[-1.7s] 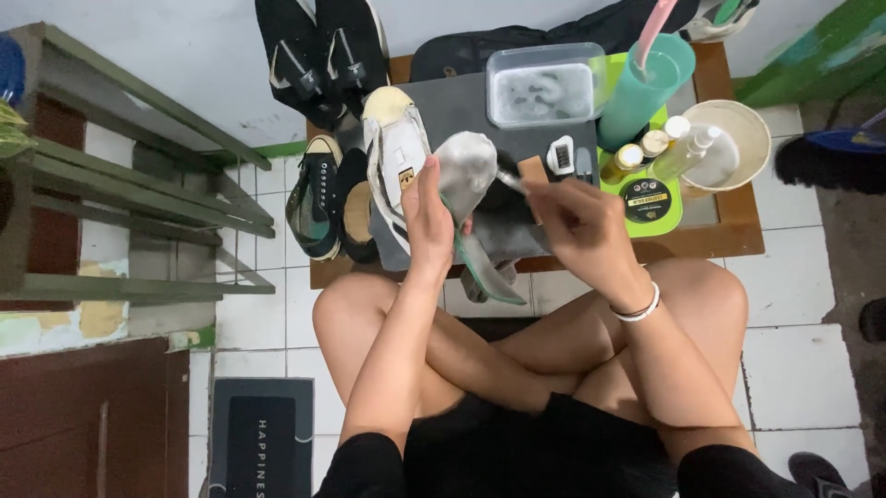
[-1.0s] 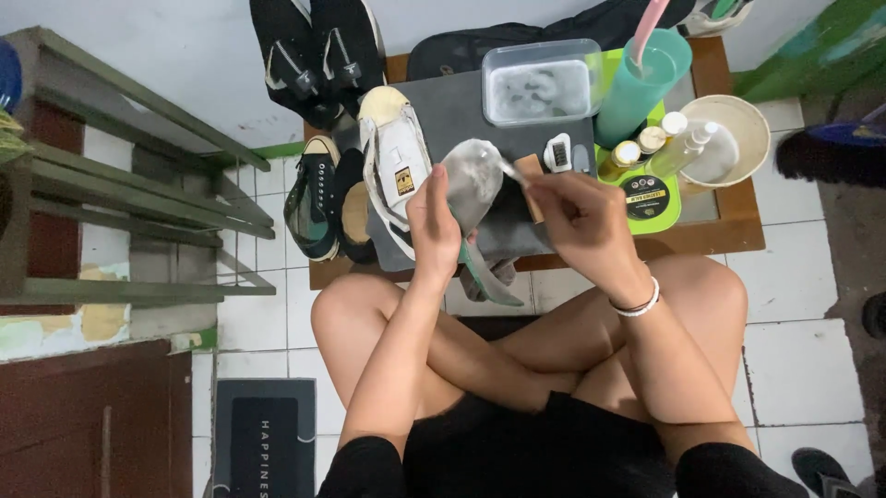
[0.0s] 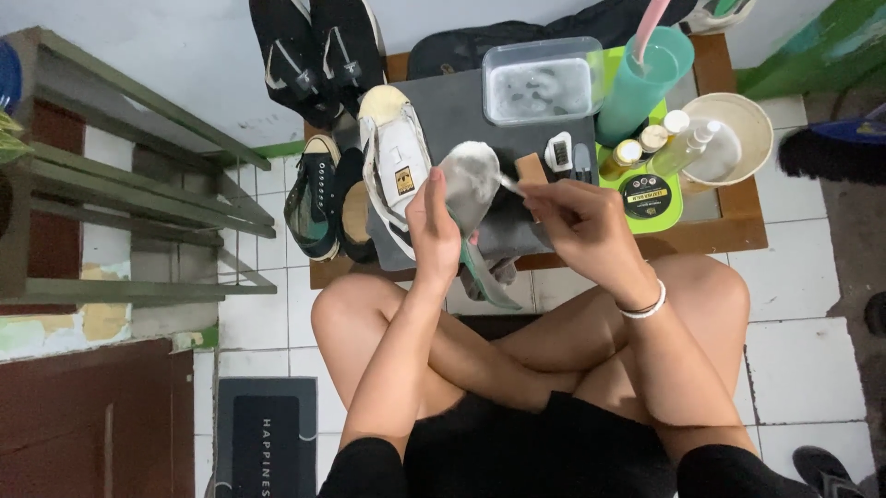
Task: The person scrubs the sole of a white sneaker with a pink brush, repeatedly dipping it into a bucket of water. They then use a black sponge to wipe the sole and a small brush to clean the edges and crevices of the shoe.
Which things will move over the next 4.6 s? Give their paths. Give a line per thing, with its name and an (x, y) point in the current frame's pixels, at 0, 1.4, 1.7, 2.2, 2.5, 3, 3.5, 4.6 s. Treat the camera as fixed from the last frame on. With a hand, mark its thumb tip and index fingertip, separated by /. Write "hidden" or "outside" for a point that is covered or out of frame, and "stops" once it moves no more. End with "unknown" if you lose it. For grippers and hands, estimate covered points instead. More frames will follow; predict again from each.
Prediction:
small toothbrush: (518, 190) (525, 205) (531, 185) (549, 154) (524, 182) (521, 187) (520, 184) (523, 180)
left hand: (432, 165)/(466, 202) (426, 169)/(463, 200) (426, 174)/(463, 204) (427, 170)/(465, 203) (422, 175)/(460, 205) (435, 178)/(469, 192) (433, 178)/(466, 206) (454, 187)/(480, 193)
right hand: (540, 199)/(520, 198) (559, 212)/(531, 215) (564, 197)/(539, 194) (576, 181)/(565, 170) (556, 197)/(532, 197) (550, 199)/(530, 200) (545, 200)/(524, 197) (540, 195)/(527, 186)

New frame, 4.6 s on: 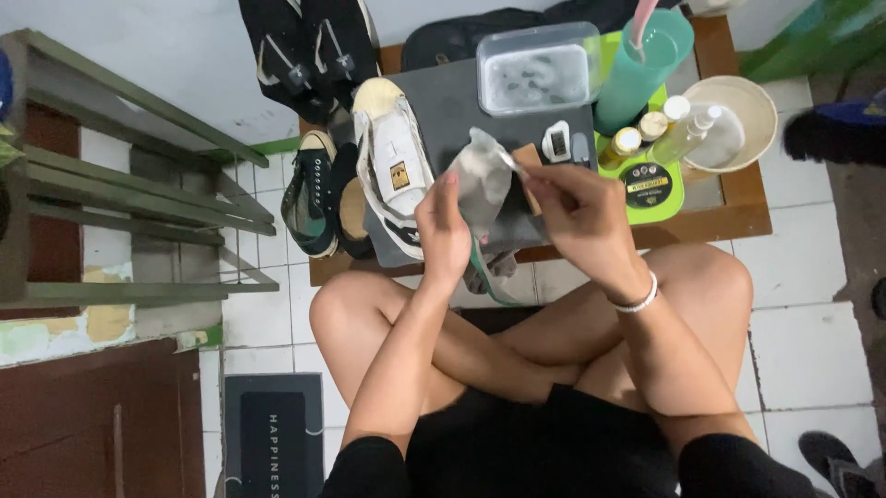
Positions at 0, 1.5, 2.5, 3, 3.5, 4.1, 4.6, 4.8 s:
small toothbrush: (521, 169) (528, 173) (525, 195) (524, 184) (529, 188) (535, 178) (540, 181) (545, 174)
left hand: (451, 177)/(477, 183) (440, 173)/(472, 192) (431, 171)/(469, 179) (427, 174)/(458, 193) (438, 177)/(468, 196) (426, 173)/(462, 196) (426, 173)/(462, 185) (428, 174)/(463, 186)
right hand: (538, 184)/(525, 175) (553, 183)/(529, 184) (562, 205)/(535, 208) (556, 201)/(535, 195) (566, 202)/(540, 193) (568, 197)/(547, 187) (577, 201)/(561, 195) (579, 194)/(565, 187)

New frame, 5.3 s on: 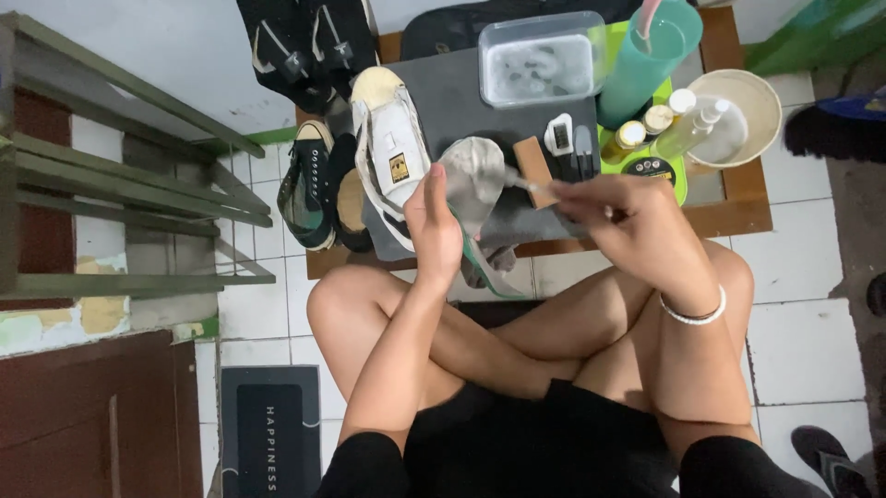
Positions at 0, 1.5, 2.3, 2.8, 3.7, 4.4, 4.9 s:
small toothbrush: (534, 188) (534, 190) (529, 191) (537, 176) (539, 176) (534, 187) (548, 173)

